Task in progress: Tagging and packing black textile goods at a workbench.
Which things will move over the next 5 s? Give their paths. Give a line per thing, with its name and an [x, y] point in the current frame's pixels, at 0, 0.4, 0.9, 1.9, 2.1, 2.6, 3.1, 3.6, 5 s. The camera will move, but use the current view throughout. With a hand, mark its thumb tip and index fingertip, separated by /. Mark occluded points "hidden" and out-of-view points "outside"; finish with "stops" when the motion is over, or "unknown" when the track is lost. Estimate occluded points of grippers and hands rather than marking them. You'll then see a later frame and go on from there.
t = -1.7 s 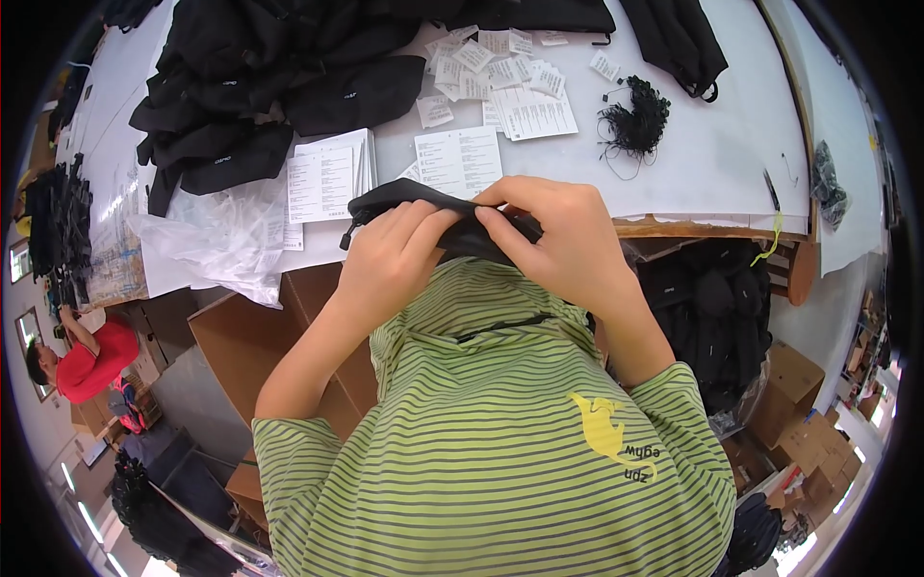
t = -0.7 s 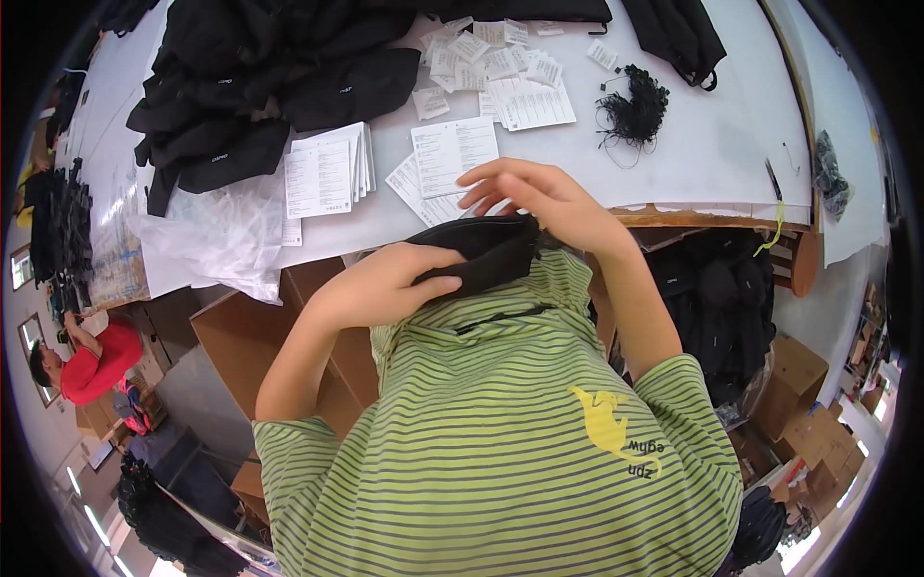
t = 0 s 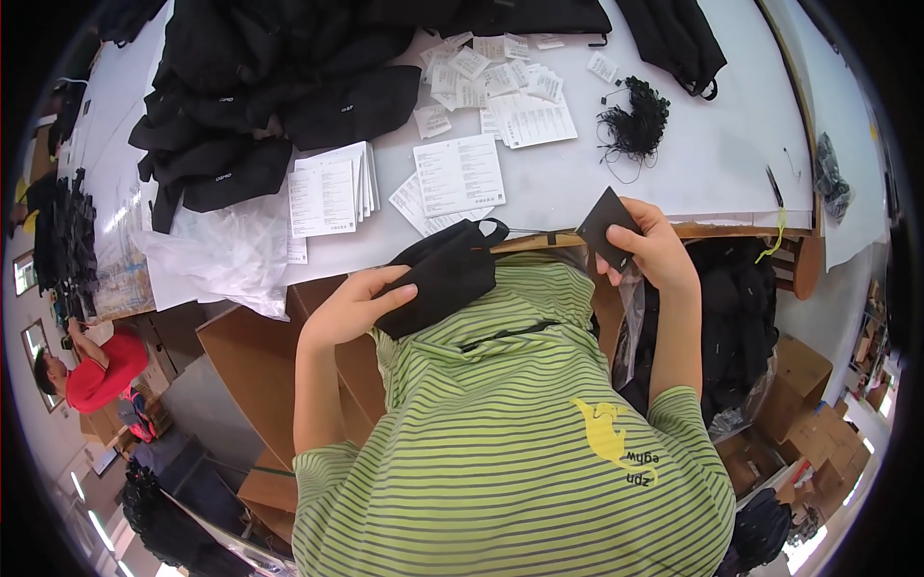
black zip pouch: [437, 278] [460, 263] [472, 271] [495, 282] [492, 277] [510, 231] [410, 183] [503, 211] [407, 182]
black and white hang tag: [609, 229] [609, 139] [567, 156] hidden hidden hidden hidden hidden hidden
small white desiccant packet: [432, 121] [432, 121] [432, 121] [432, 121] [432, 122] [487, 172] hidden hidden hidden
left hand: [415, 289]/[425, 284] [458, 292]/[454, 281] [471, 309]/[467, 293] [480, 282]/[487, 263] [442, 140]/[437, 114] [483, 182]/[475, 158] [421, 210]/[417, 161] [506, 223]/[493, 192] [399, 174]/[385, 156]
right hand: [609, 229]/[599, 216] [626, 134]/[615, 145] [590, 146]/[562, 154] [506, 285]/[520, 274] [515, 302]/[520, 270] [554, 255]/[556, 239] [489, 216]/[504, 197] [562, 140]/[541, 126] [517, 186]/[532, 152]

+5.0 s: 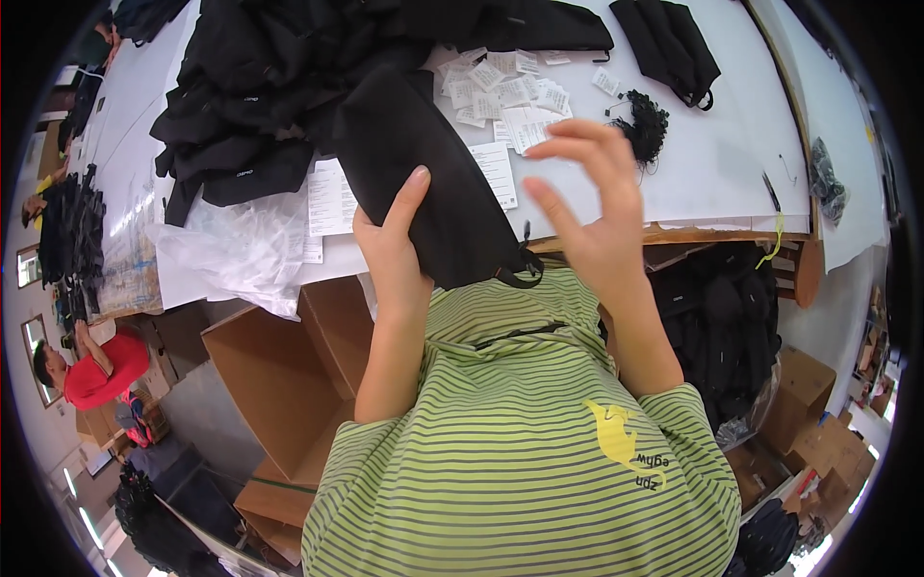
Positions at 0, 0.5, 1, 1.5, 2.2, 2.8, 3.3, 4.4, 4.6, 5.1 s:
black zip pouch: [429, 180] [427, 176] [430, 181] [475, 218] [483, 214] [544, 105] [537, 130] [506, 145] [493, 150] [505, 161]
left hand: [423, 171]/[408, 157] [419, 170]/[404, 155] [411, 168]/[365, 147] [493, 273]/[504, 233] [496, 268]/[499, 236] [422, 200]/[424, 181] [510, 269]/[530, 261] [485, 213]/[432, 141] [473, 226]/[412, 144] [498, 248]/[494, 219]
right hand: [532, 183]/[546, 152] [499, 223]/[505, 201] [512, 213]/[510, 215] [529, 235]/[527, 242] [529, 232]/[529, 237] [576, 161]/[572, 154] [562, 169]/[566, 166] [532, 227]/[534, 204] [525, 240]/[528, 210] [530, 247]/[538, 227]

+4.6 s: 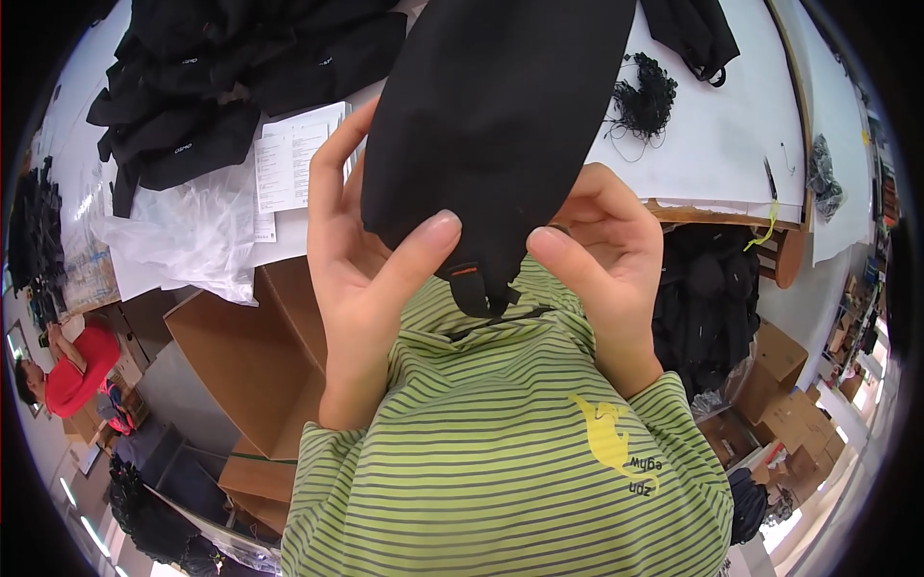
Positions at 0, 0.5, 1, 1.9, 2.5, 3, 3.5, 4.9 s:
black zip pouch: [488, 115] [505, 131] [547, 150] [560, 163] [400, 189] [386, 189] [398, 204] [165, 214]
left hand: [457, 220]/[375, 104] [490, 247]/[489, 215] [513, 286]/[512, 244] [474, 268]/[490, 222] [362, 198]/[351, 157] [343, 203]/[323, 161] [348, 211]/[330, 163] [139, 239]/[123, 269]
right hand: [526, 239]/[530, 196] [532, 248]/[543, 221] [532, 266]/[546, 245] [511, 279]/[524, 251] [512, 210]/[494, 179] [491, 212]/[490, 156] [522, 205]/[511, 178] [508, 214]/[495, 191]

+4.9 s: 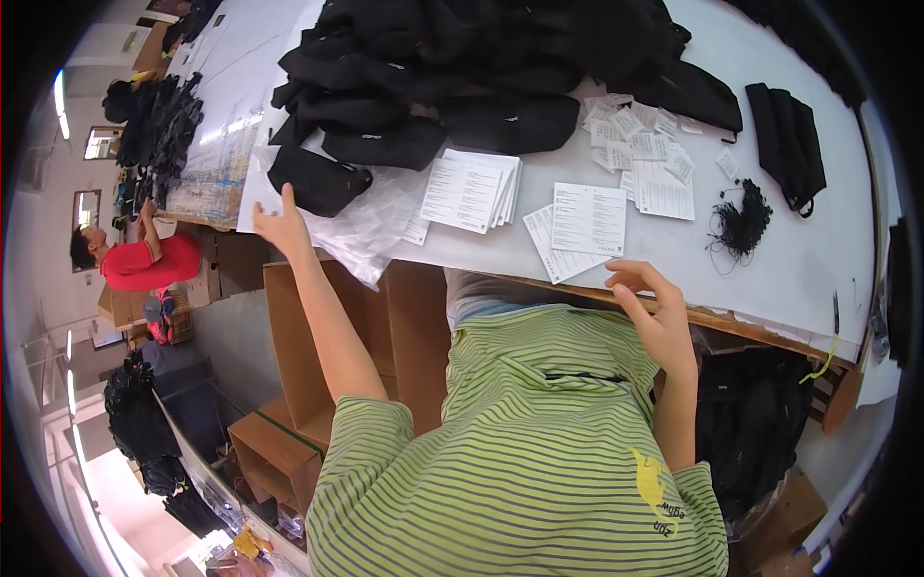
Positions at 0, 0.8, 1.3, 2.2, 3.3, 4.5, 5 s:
black and white hang tag: [461, 195] [461, 195] [459, 192] [568, 254] [573, 299] [643, 282] [680, 264]
black tag string: hidden hidden [717, 250] [630, 249] [602, 272] [642, 249] [694, 250]
left hand: [285, 189]/[255, 205] [459, 202]/[420, 171] [449, 192]/[421, 167] [584, 253]/[575, 244] [594, 270]/[593, 273] [640, 241]/[629, 228] [644, 246]/[629, 235]
right hand: [618, 288]/[613, 268] [704, 259]/[714, 261] [739, 240]/[744, 246] [639, 258]/[630, 262] [606, 280]/[612, 274] [646, 258]/[647, 262] [692, 276]/[693, 279]

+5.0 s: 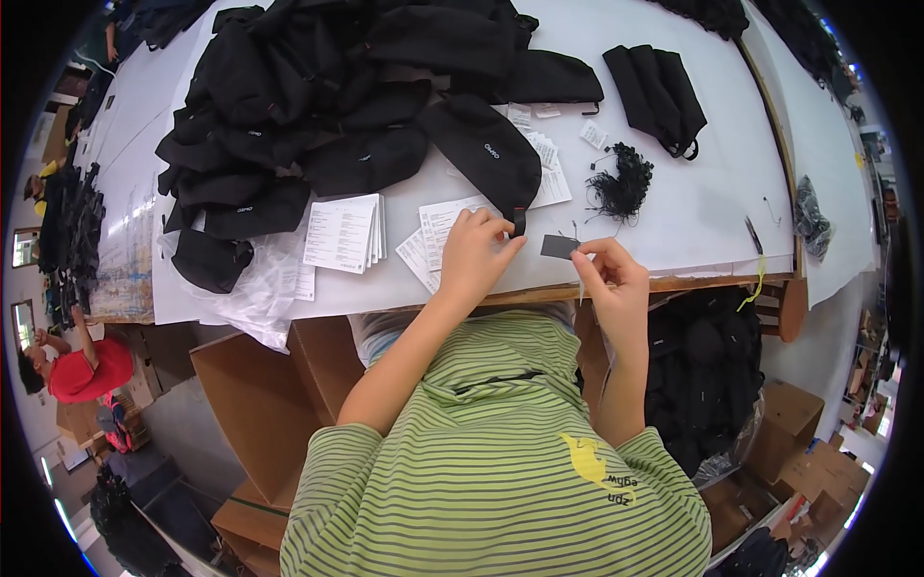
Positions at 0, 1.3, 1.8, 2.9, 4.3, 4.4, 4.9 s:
black zip pouch: [487, 151] [485, 194] [485, 193] [487, 195] [484, 247] [486, 256] [479, 268]
black and white hang tag: [562, 248] [519, 270] hidden [509, 276] [505, 302] [509, 307] [504, 317]
black tag string: [572, 231] [510, 258] [515, 263] [513, 269] hidden hidden hidden
left hand: [525, 241]/[508, 234] [470, 247]/[474, 249] [504, 268]/[501, 262] [501, 281]/[502, 270] [473, 270]/[479, 251] [473, 277]/[478, 258] [463, 288]/[469, 273]
right hand: [576, 256]/[579, 259] [544, 259]/[541, 249] [533, 259]/[522, 243] [519, 271]/[524, 242] [522, 257]/[523, 247] [520, 263]/[522, 254] [508, 275]/[509, 264]

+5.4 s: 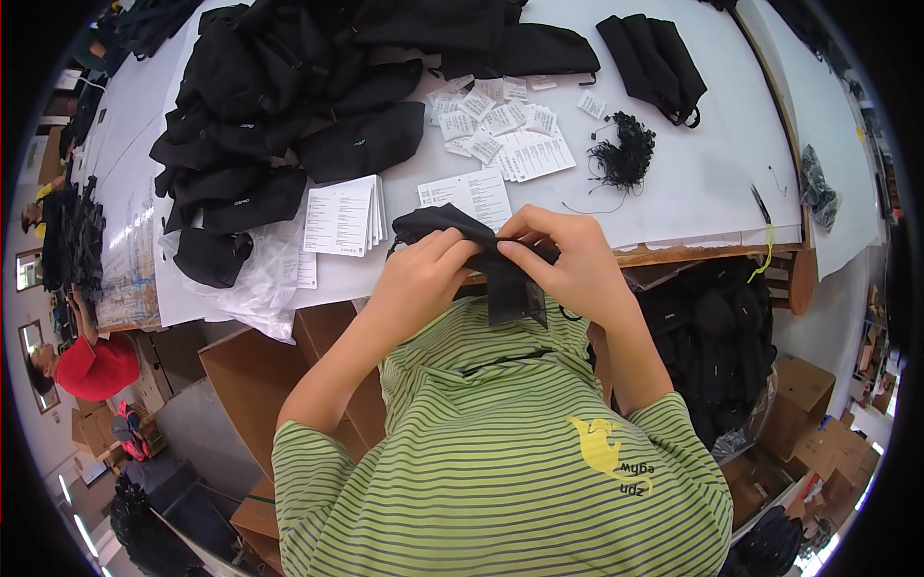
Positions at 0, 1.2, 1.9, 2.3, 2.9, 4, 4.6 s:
black zip pouch: [481, 242] [444, 258] [512, 308] [515, 296] [521, 317] [523, 340] [524, 343]
black and white hang tag: [508, 294] [629, 211] [608, 177] [580, 190] hidden hidden hidden
black tag string: hidden [563, 203] [633, 243] hidden hidden hidden hidden
left hand: [463, 270]/[475, 252] [419, 282]/[414, 258] [484, 340]/[482, 320] [490, 326]/[487, 303] [500, 317]/[499, 301] [505, 327]/[501, 305] [502, 351]/[510, 320]
right hand: [508, 249]/[511, 238] [616, 223]/[626, 189] [618, 171]/[604, 209] [579, 183]/[577, 204] [548, 309]/[535, 294] [546, 352]/[537, 342] [546, 351]/[533, 339]

